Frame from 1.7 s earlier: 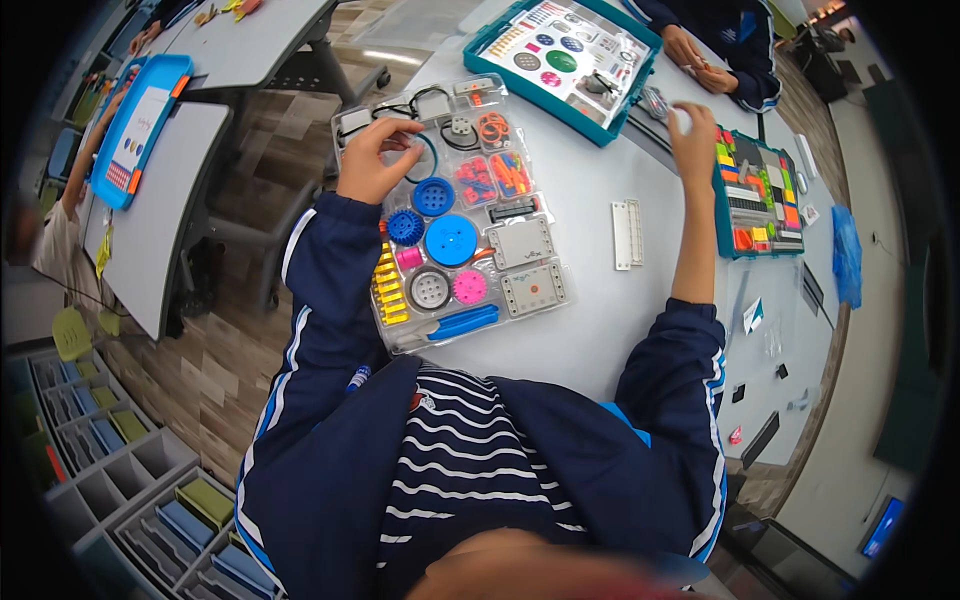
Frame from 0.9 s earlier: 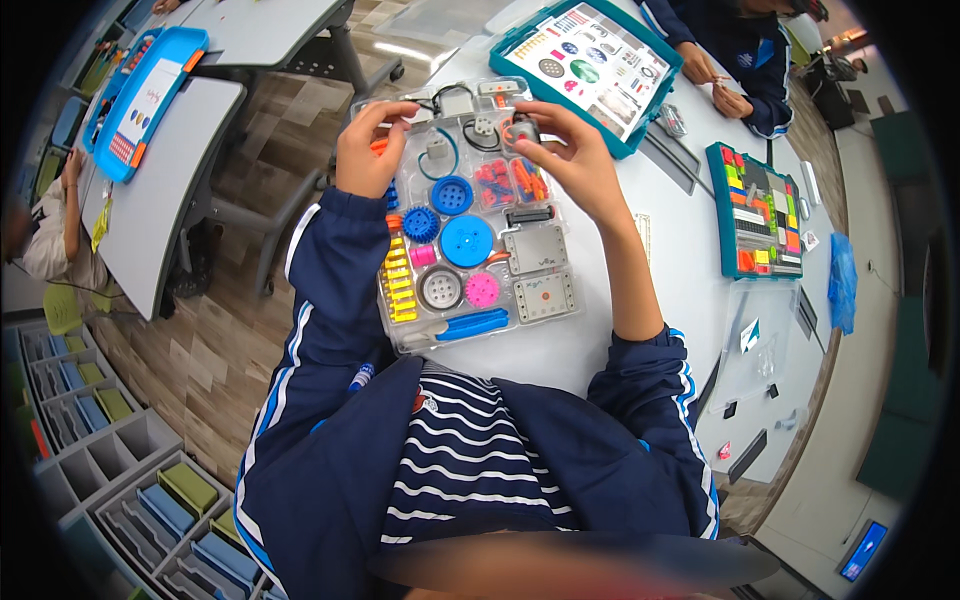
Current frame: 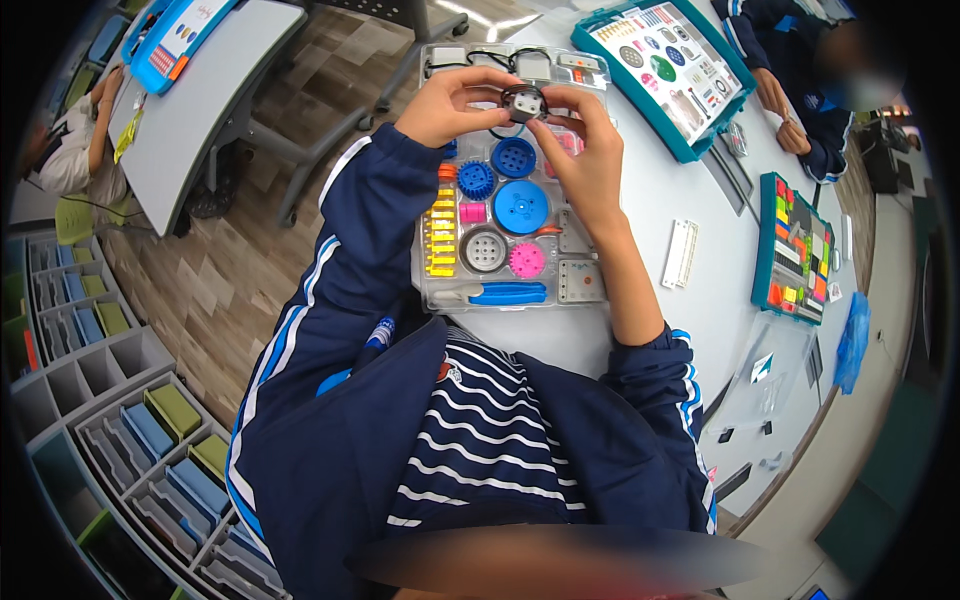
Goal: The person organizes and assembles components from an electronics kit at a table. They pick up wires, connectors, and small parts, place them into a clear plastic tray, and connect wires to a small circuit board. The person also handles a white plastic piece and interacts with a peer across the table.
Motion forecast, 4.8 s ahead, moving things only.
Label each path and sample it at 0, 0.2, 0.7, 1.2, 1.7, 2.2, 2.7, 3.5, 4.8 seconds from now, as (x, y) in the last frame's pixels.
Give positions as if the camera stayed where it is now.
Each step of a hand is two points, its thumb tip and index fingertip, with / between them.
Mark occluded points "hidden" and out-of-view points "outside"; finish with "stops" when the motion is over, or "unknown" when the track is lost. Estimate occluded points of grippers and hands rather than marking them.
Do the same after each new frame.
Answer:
gray module with coiled black cable: (525, 103) (522, 104) (522, 109) (452, 60) (460, 95) (466, 104) (447, 91) (421, 69) (500, 120)
gray perforated module with black cable: (557, 99) (557, 99) (557, 99) (557, 99) (557, 99) (557, 99) (553, 103) (542, 49) (491, 84)
left hand: (505, 120)/(520, 84) (509, 122)/(521, 85) (512, 113)/(527, 92) (449, 62)/(459, 57) (484, 92)/(470, 101) (493, 104)/(466, 106) (477, 84)/(457, 91) (387, 41)/(447, 50) (508, 131)/(512, 106)
right hand: (532, 123)/(549, 93) (528, 125)/(545, 96) (519, 134)/(533, 97) (529, 129)/(531, 100) (510, 151)/(508, 113) (514, 152)/(514, 125) (553, 112)/(557, 88) (555, 46)/(548, 32) (507, 82)/(483, 68)

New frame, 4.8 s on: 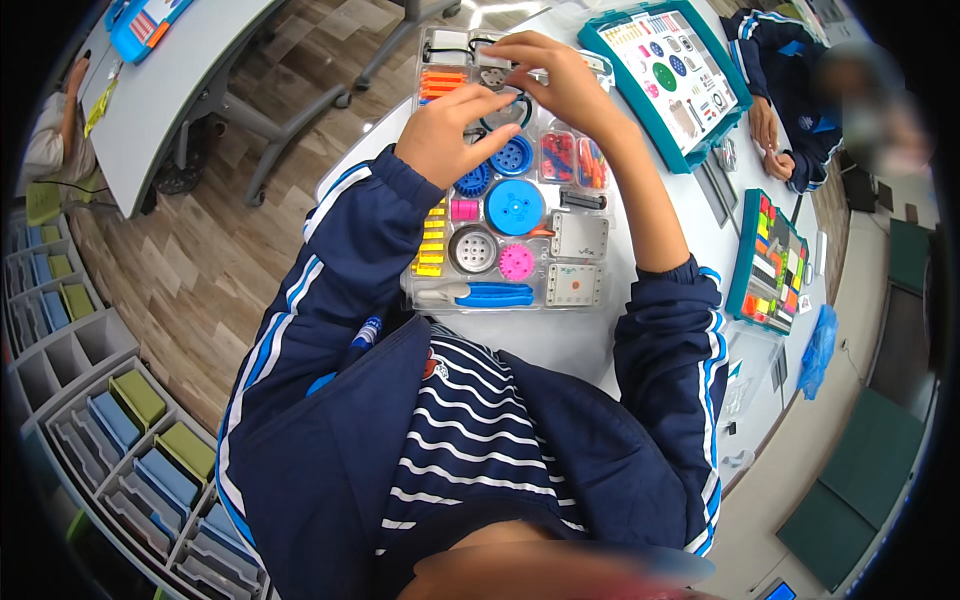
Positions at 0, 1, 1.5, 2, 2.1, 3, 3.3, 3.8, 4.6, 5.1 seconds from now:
gray module with coiled black cable: (502, 114) (483, 119) (486, 118) (481, 107) (489, 110) (490, 119) hidden hidden (516, 115) (516, 115)
left hand: (508, 126)/(514, 101) (472, 139)/(488, 89) (467, 123)/(486, 97) (466, 115)/(486, 86) (471, 121)/(494, 93) (475, 124)/(472, 113) (483, 116)/(507, 84) (487, 118)/(511, 86) (491, 122)/(514, 87) (505, 139)/(520, 92)
right hand: (510, 74)/(488, 56) (509, 105)/(516, 94) (501, 115)/(516, 105) (495, 122)/(515, 104) (501, 119)/(514, 103) (498, 139)/(498, 107) (493, 152)/(507, 108) (522, 161)/(530, 120) (721, 168)/(733, 160) (716, 157)/(734, 153)

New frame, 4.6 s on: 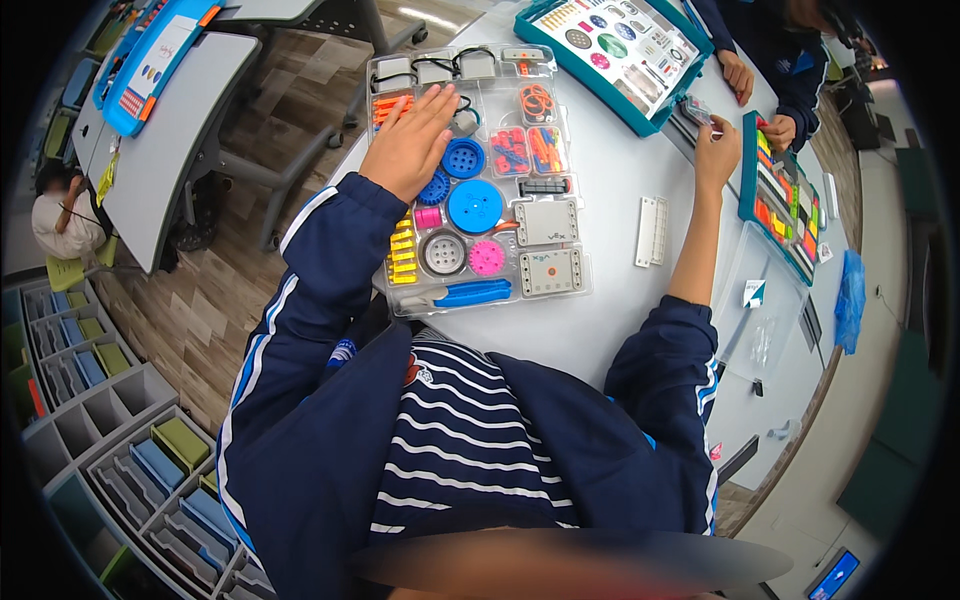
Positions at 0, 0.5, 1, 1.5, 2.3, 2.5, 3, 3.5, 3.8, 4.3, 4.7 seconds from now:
white perforated plastic plate: (651, 231) (651, 231) (651, 231) (651, 231) (649, 244) (644, 248) (542, 289) (587, 250) (660, 272) (668, 244) (743, 136)
small bundle of wires: (698, 112) (699, 122) (505, 104) stops
left hand: (445, 132)/(459, 95) (460, 145)/(464, 98) (463, 147)/(465, 97) (456, 147)/(465, 100) (456, 135)/(460, 89) (435, 126)/(437, 85) (536, 277)/(553, 249) (582, 239)/(593, 228) (651, 277)/(656, 258) (631, 247)/(634, 236) (633, 272)/(643, 266)
right hand: (700, 125)/(711, 114) (690, 114)/(708, 106) (516, 128)/(499, 80) (514, 129)/(493, 101) (639, 250)/(670, 225) (639, 254)/(669, 229) (538, 287)/(560, 249) (587, 265)/(610, 241) (646, 278)/(645, 269) (666, 264)/(659, 258) (742, 149)/(731, 141)

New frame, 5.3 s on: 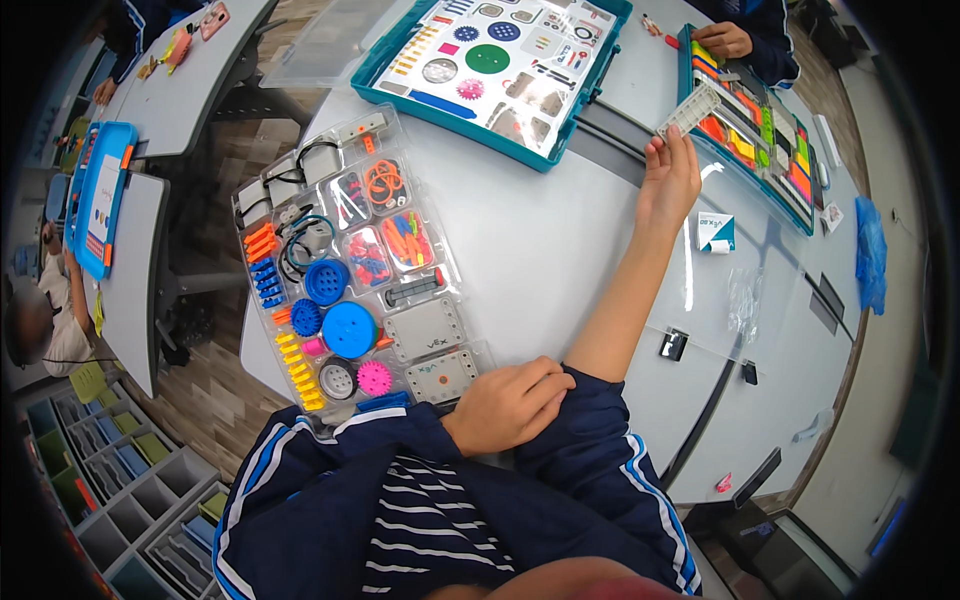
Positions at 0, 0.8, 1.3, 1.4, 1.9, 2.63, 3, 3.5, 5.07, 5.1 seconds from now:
white perforated plastic plate: (687, 115) (684, 103) (673, 91) (667, 91) (660, 90) (655, 89) (655, 91) (651, 87) (653, 95) (652, 97)
left hand: (558, 397)/(566, 384) (571, 380)/(572, 366) (586, 391)/(590, 378) (591, 425)/(599, 414) (595, 428)/(599, 428) (591, 422)/(598, 421) (589, 419)/(597, 420) (586, 419)/(594, 419) (310, 362)/(282, 344) (310, 362)/(281, 343)
right hand: (678, 124)/(671, 120) (674, 108)/(672, 106) (669, 92)/(665, 92) (664, 92)/(661, 91) (654, 95)/(648, 90) (641, 97)/(635, 95) (641, 98)/(632, 94) (637, 96)/(626, 97) (641, 109)/(632, 102) (641, 110)/(633, 102)

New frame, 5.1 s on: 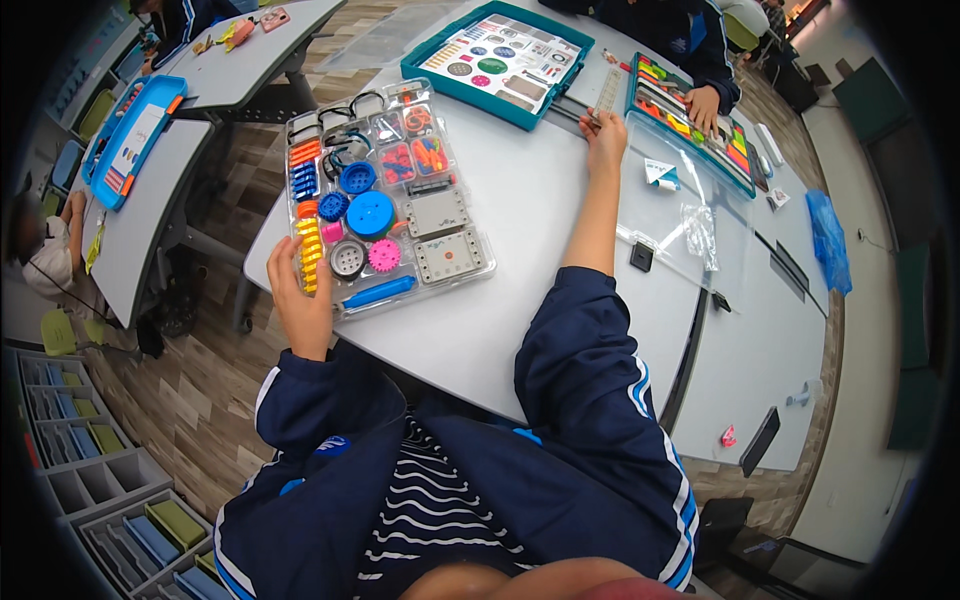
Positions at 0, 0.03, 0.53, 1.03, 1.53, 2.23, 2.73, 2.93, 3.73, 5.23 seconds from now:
white perforated plastic plate: (607, 93) (607, 94) (603, 98) (605, 107) (424, 168) (561, 247) (610, 281) (612, 284) (612, 290) (615, 293)
small red brick: hidden hidden hidden hidden hidden (625, 71) (657, 51) (662, 57) (650, 65) (651, 70)
left hand: (320, 261)/(299, 238) (320, 261)/(298, 238) (322, 256)/(296, 233) (323, 256)/(297, 233) (433, 149)/(452, 132) (627, 272)/(635, 269) (619, 282)/(630, 282) (621, 285)/(632, 287) (621, 291)/(631, 286) (619, 296)/(632, 290)
right hand: (600, 108)/(594, 105) (601, 109)/(594, 105) (592, 109)/(593, 101) (596, 108)/(595, 99) (446, 212)/(434, 187) (629, 72)/(632, 66) (653, 51)/(658, 52) (662, 55)/(664, 55) (653, 59)/(653, 59) (653, 67)/(654, 65)

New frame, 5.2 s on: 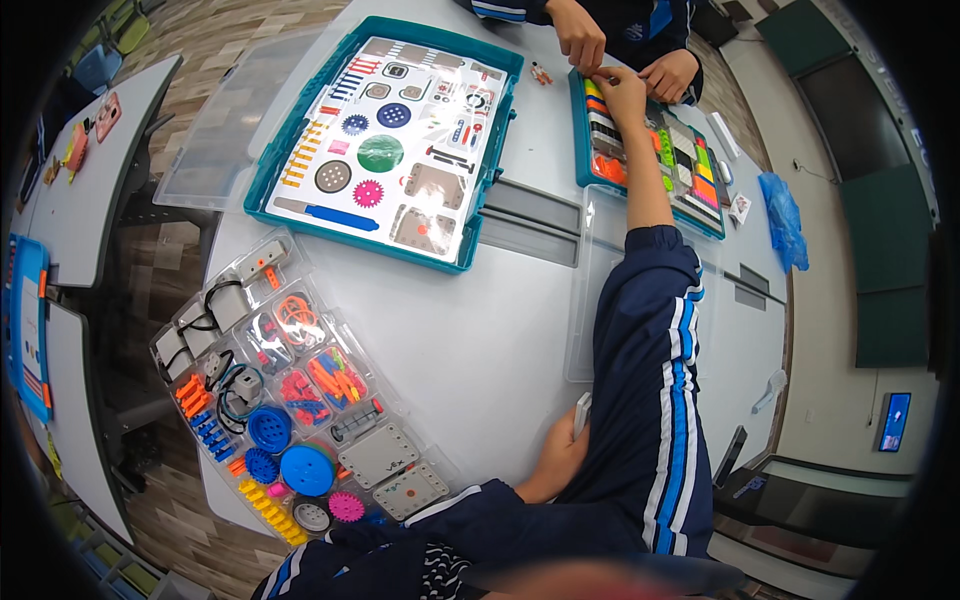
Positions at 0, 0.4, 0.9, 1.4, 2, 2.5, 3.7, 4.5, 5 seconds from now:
teal case of colorful bricks: (648, 151) (648, 151) (648, 151) (655, 156) (658, 188) (665, 219) stops
small red brick: (594, 79) hidden hidden hidden (600, 128) (600, 128) (607, 186) stops
left hand: (587, 420)/(599, 403) (588, 418)/(598, 409) (596, 410)/(596, 423) (596, 406)/(598, 423) (593, 406)/(596, 425) (594, 405)/(595, 424) (599, 396)/(600, 413) stops
right hand: (597, 75)/(596, 71) (604, 80)/(597, 73) (601, 85)/(599, 67) (578, 169)/(592, 121) (642, 281)/(651, 236) (670, 333)/(686, 288) (613, 198)/(610, 187) stops

